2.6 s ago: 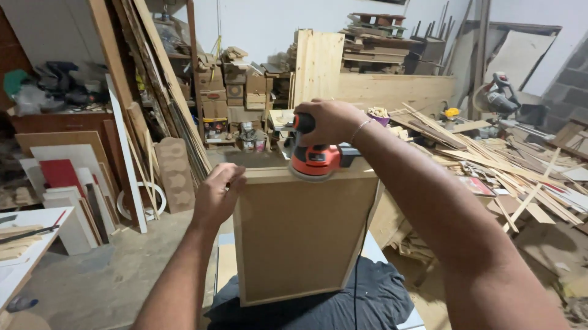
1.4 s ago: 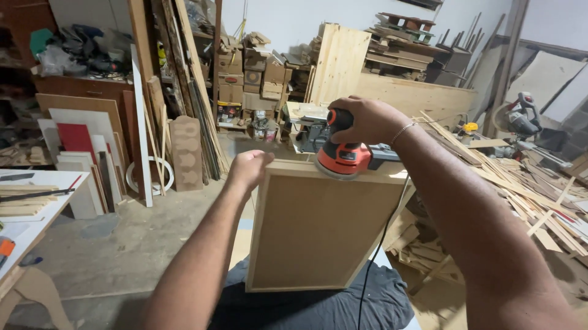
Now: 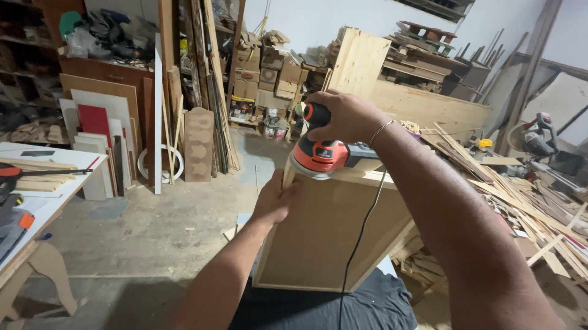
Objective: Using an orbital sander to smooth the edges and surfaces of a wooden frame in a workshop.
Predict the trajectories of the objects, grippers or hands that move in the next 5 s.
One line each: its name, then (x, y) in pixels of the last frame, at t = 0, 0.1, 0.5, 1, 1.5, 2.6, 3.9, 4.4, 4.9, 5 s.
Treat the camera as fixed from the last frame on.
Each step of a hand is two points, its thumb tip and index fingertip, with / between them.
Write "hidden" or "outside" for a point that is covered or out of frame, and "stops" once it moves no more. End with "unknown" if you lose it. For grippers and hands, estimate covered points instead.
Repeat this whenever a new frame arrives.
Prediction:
orange and black orbital sander: (321, 148) (325, 149) (351, 154) (330, 148) (307, 142) (338, 150) (345, 159) (330, 157) (330, 159) (343, 161)
right hand: (311, 140)/(307, 102) (315, 142)/(310, 104) (345, 149)/(340, 112) (323, 144)/(319, 106) (299, 136)/(294, 99) (332, 144)/(326, 108) (339, 155)/(333, 116) (323, 154)/(318, 113) (323, 155)/(318, 115) (337, 158)/(333, 116)

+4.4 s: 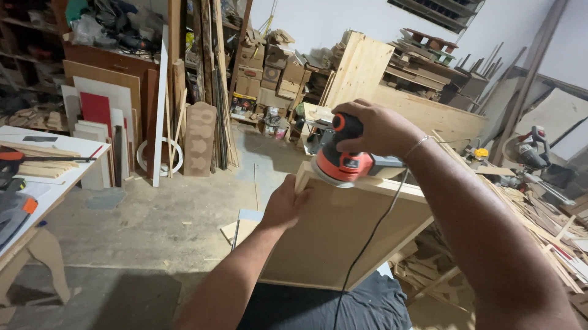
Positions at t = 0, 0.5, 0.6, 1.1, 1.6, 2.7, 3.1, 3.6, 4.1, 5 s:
orange and black orbital sander: (345, 156) (344, 157) (357, 160) (414, 171) (413, 170) (353, 157) (406, 168) (425, 170) (374, 158) (378, 159)
wooden frame with backing panel: (338, 231) (339, 231) (340, 232) (346, 233) (346, 234) (341, 230) (350, 230) stops
right hand: (338, 152)/(334, 112) (338, 153)/(335, 114) (352, 156)/(349, 116) (409, 167)/(409, 131) (408, 165)/(407, 131) (347, 151)/(343, 113) (400, 162)/(400, 127) (418, 164)/(419, 130) (366, 152)/(367, 117) (372, 154)/(371, 118)

